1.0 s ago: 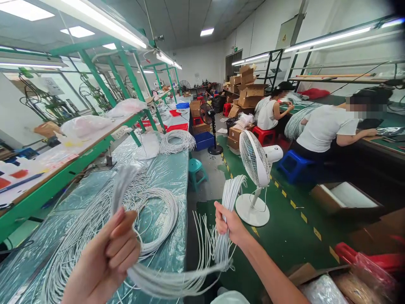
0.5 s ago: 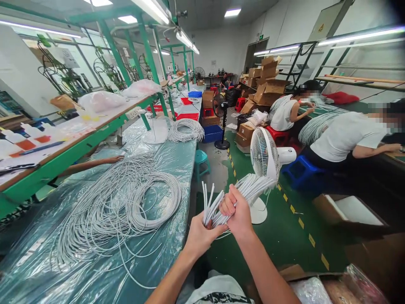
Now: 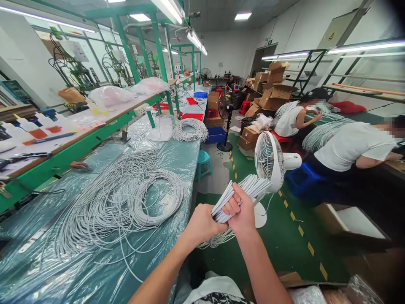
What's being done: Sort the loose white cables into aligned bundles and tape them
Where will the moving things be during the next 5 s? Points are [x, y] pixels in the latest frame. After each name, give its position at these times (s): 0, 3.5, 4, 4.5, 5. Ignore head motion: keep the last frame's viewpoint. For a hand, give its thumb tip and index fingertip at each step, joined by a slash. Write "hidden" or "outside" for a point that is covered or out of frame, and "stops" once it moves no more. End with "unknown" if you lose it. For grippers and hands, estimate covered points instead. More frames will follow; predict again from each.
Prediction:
bundle of white cables: [234, 203] [237, 202] [248, 202] [224, 197] [219, 199]
right hand: [233, 182]/[239, 202] [241, 153]/[241, 167] [257, 153]/[256, 171] [230, 164]/[225, 178] [214, 169]/[217, 174]

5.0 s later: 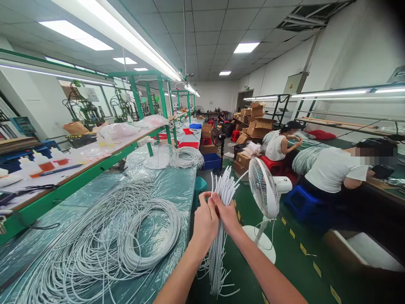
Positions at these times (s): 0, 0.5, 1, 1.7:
bundle of white cables: [219, 224] [217, 232] [219, 213] [224, 205]
left hand: [210, 198]/[212, 196] [219, 210]/[211, 190] [237, 235]/[235, 230] [236, 241]/[226, 245]
right hand: [212, 193]/[215, 199] [214, 194]/[216, 202] [208, 182]/[213, 196] [221, 157]/[221, 166]

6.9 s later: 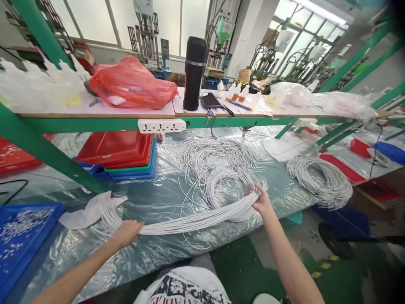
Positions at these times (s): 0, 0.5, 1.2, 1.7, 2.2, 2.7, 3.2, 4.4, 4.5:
bundle of white cables: [202, 221] [201, 244] [221, 240] [211, 236] [199, 235] [196, 239] [187, 236] [194, 233] [194, 233]
green tape roll: hidden [146, 170] [146, 170] [146, 170] [146, 170] [157, 173] [166, 174] [192, 222] [173, 228]
left hand: [135, 235]/[141, 228] [141, 238]/[146, 238] [161, 240]/[162, 239] [147, 234]/[149, 233] [143, 229]/[147, 228] [148, 197]/[153, 189] [150, 192]/[152, 185] [197, 237]/[196, 220] [194, 235]/[191, 216]
right hand: [253, 186]/[255, 189] [234, 197]/[233, 202] [243, 192]/[247, 192] [194, 241]/[194, 231] [205, 233]/[206, 229] [204, 234]/[206, 229] [192, 221]/[191, 213] [201, 227]/[194, 228] [197, 227]/[191, 232]

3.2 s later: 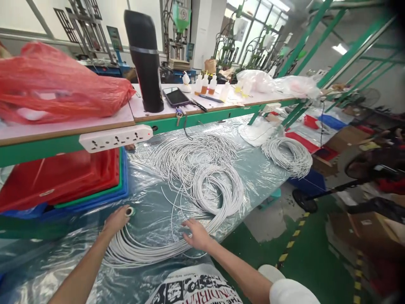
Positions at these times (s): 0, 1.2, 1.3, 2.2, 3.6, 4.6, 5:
bundle of white cables: [184, 244] [193, 240] stops
green tape roll: [129, 212] [175, 280] [148, 301] outside outside [220, 291] [212, 295]
left hand: [127, 216]/[129, 207] [192, 256]/[188, 235] [189, 255]/[181, 233] [170, 271]/[169, 276] [184, 253]/[188, 250] [194, 245]/[195, 248] [192, 231]/[190, 237]
right hand: [184, 235]/[181, 226] [194, 242]/[188, 244] [190, 244]/[185, 250] [169, 254]/[173, 252] [187, 243]/[181, 248] [206, 250]/[192, 257] [203, 265]/[193, 267]

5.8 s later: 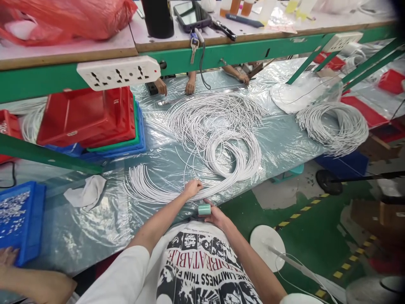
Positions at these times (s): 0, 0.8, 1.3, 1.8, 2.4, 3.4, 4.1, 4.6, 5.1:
bundle of white cables: [206, 193] [206, 193] [210, 192] [211, 193] [210, 188] [213, 192] [201, 199] [198, 192] [202, 184]
green tape roll: [204, 209] [206, 205] [207, 209] [210, 215] [209, 210] [199, 186] [199, 177] [206, 197] [202, 202]
left hand: [204, 186]/[201, 187] [205, 199]/[205, 203] [204, 202]/[205, 210] [208, 207]/[209, 214] [206, 203]/[206, 209] [201, 180]/[200, 181] [200, 182]/[199, 177] [204, 204]/[206, 195] [206, 202]/[201, 192]
right hand: [205, 210]/[203, 200] [203, 207]/[200, 204] [212, 197]/[204, 191] [207, 198]/[204, 193] [205, 196]/[206, 193] [206, 201]/[207, 196] [206, 202]/[206, 199] [203, 196]/[204, 194] [204, 191]/[206, 188]

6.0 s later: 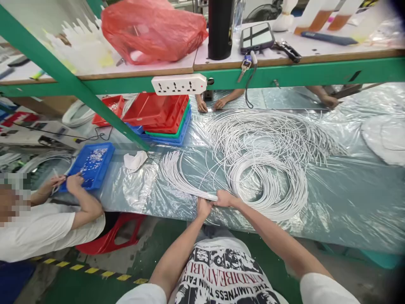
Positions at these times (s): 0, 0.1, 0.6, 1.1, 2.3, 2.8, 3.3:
green tape roll: [208, 203] [208, 204] [214, 195] [215, 192] [210, 209] [210, 202] [212, 201]
left hand: [214, 203]/[211, 197] [211, 206]/[209, 202] [216, 197]/[214, 192] [215, 196]/[215, 191] [209, 218]/[217, 208] [216, 202]/[214, 200] [210, 195]/[210, 195]

